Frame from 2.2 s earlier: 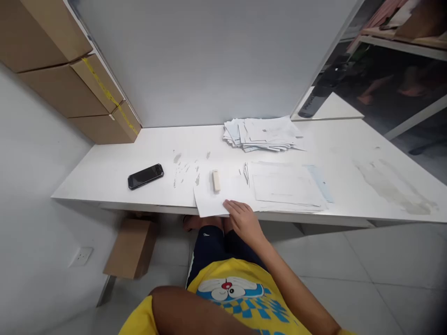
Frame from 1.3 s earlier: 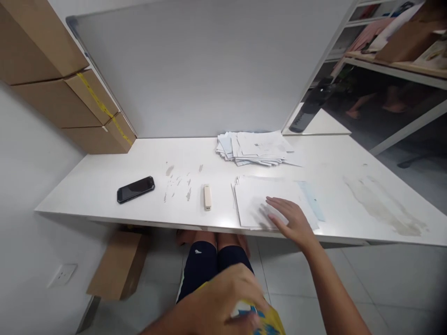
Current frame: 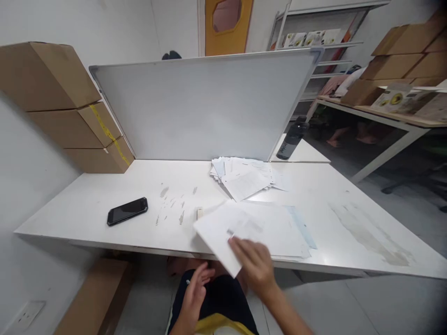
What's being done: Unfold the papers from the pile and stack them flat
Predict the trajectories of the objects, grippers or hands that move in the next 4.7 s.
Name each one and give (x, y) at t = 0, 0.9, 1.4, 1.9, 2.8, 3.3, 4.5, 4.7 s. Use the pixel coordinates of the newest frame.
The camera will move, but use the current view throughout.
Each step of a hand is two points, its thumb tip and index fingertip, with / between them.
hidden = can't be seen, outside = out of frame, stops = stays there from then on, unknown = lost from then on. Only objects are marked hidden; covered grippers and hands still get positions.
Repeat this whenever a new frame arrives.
printed paper sheets with QR code: (227, 234) (214, 277) (211, 257) (212, 261) (203, 239) (213, 263) (210, 255) (212, 255)
left hand: (200, 277)/(207, 265) (196, 269)/(198, 270) (183, 242)/(182, 242) (180, 249)/(178, 239) (180, 244)/(173, 236) (177, 249)/(171, 235) (209, 224)/(208, 209) (206, 223)/(206, 208)
right hand: (236, 260)/(226, 244) (249, 277)/(246, 265) (241, 253)/(240, 251) (240, 264)/(242, 257) (231, 240)/(230, 235) (238, 253)/(238, 234) (232, 244)/(230, 234) (232, 243)/(228, 235)

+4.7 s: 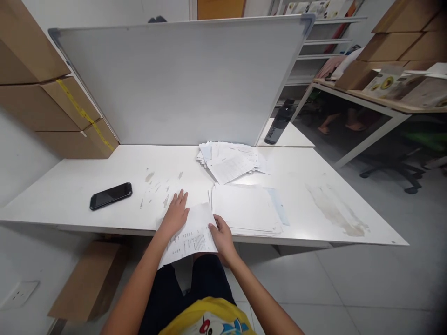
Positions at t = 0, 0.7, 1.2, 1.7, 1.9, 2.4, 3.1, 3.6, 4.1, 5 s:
printed paper sheets with QR code: (190, 234) (188, 233) (190, 230) (187, 237) (186, 237) (183, 236) (184, 225) (197, 231) (245, 211) (230, 225)
left hand: (188, 207)/(188, 193) (187, 205)/(183, 193) (180, 213)/(180, 197) (181, 214)/(176, 200) (180, 213)/(177, 200) (180, 212)/(178, 207) (186, 208)/(187, 192) (186, 207)/(188, 194) (233, 235)/(217, 204) (208, 215)/(205, 194)
right hand: (211, 223)/(208, 217) (210, 223)/(210, 216) (210, 223)/(210, 215) (210, 230)/(206, 225) (210, 231)/(206, 226) (208, 228)/(207, 231) (209, 223)/(205, 223) (223, 226)/(220, 226) (267, 204)/(273, 199) (239, 166)/(251, 159)

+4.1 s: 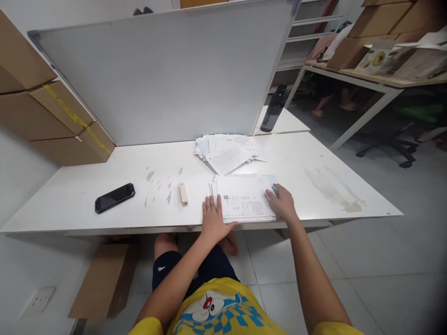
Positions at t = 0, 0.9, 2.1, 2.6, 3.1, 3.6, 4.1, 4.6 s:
printed paper sheets with QR code: (247, 197) (230, 211) stops
paper sheets with printed table: (231, 158) (227, 157) (206, 174) (202, 181) (196, 193) (179, 236) (182, 241) (181, 250)
left hand: (237, 224)/(219, 195) (211, 207)/(206, 187) (209, 203)/(207, 190) (209, 203)/(207, 190) (193, 207)/(197, 195) (183, 246)/(179, 233) (165, 253)/(171, 245) (164, 256)/(170, 254)
right hand: (267, 190)/(272, 185) (237, 156)/(248, 149) (226, 165)/(239, 158) unknown

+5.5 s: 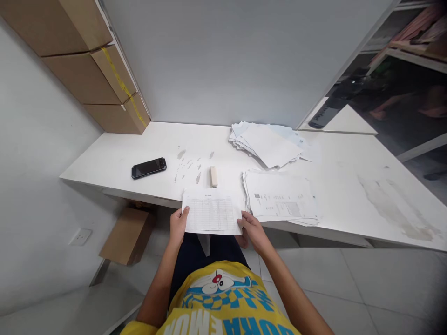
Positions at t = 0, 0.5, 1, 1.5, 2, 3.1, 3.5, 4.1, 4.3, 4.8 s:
paper sheets with printed table: (212, 212) (210, 210) (204, 208) (207, 207) (204, 209) (206, 205) (205, 206) (208, 203) (209, 203) (206, 204)
left hand: (189, 206)/(191, 211) (187, 207)/(188, 206) (183, 206)/(184, 208) (182, 202)/(178, 201) (182, 207)/(177, 197) (184, 205)/(181, 193) (184, 204)/(181, 193) (190, 200)/(188, 189) (194, 200)/(192, 191) (195, 202)/(192, 191)
right hand: (237, 218)/(233, 214) (235, 207)/(237, 194) (222, 211)/(222, 199) (223, 223)/(218, 207) (215, 228)/(212, 210) (219, 225)/(217, 208) (219, 223)/(218, 208) (212, 220)/(222, 199) (216, 200)/(219, 185) (219, 188)/(211, 181)

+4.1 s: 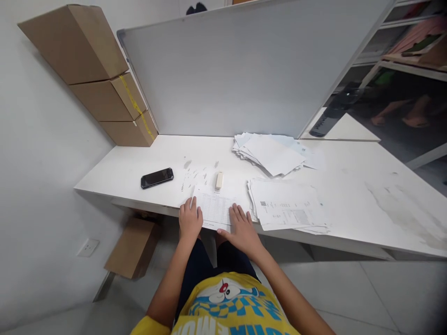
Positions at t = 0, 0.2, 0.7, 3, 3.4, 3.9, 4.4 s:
paper sheets with printed table: (215, 211) (216, 212) (210, 211) (279, 205) stops
blank white paper sheets: hidden hidden hidden (272, 155) (269, 152) (269, 157) (243, 172)
left hand: (198, 208)/(195, 197) (201, 208)/(199, 199) (202, 210)/(199, 199) (189, 249)/(189, 241) (188, 249)/(189, 240) (188, 251)/(190, 242) (212, 243)/(212, 231)
right hand: (219, 228)/(229, 207) (223, 207)/(225, 193) (225, 196)/(217, 189) (267, 162)/(275, 158) (252, 151)/(264, 146) (262, 152)/(262, 157) (278, 162)/(265, 165)

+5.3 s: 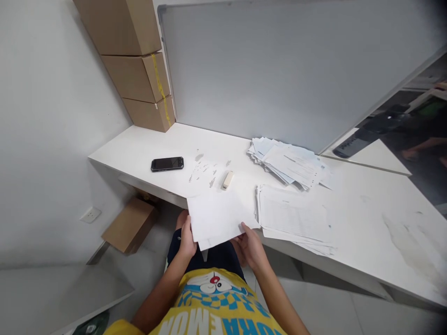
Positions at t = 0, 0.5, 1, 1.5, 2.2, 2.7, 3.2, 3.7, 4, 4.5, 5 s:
blank white paper sheets: (218, 219) (212, 221) (204, 222) (214, 226) (210, 227) (219, 199) (227, 213) (226, 200) (223, 196) (223, 196) (271, 207)
white printed invoice sheet: hidden hidden (237, 207) (270, 125) (197, 160) stops
left hand: (191, 215)/(199, 213) (186, 223)/(187, 218) (182, 224)/(183, 220) (188, 225)/(189, 219) (191, 218)/(190, 211) (204, 191)/(198, 179) (198, 209)/(195, 197) (205, 215)/(207, 205) (211, 213)/(211, 202) (209, 214)/(211, 206) (225, 240)/(236, 238)
right hand: (241, 223)/(236, 223) (240, 222)/(238, 221) (250, 221)/(248, 226) (246, 172)/(240, 164) (236, 208)/(242, 196) (244, 199)/(246, 189) (250, 210)/(251, 202) (241, 187)/(237, 175) (232, 193)/(221, 182) (220, 199)/(220, 183) (280, 231)/(275, 219)

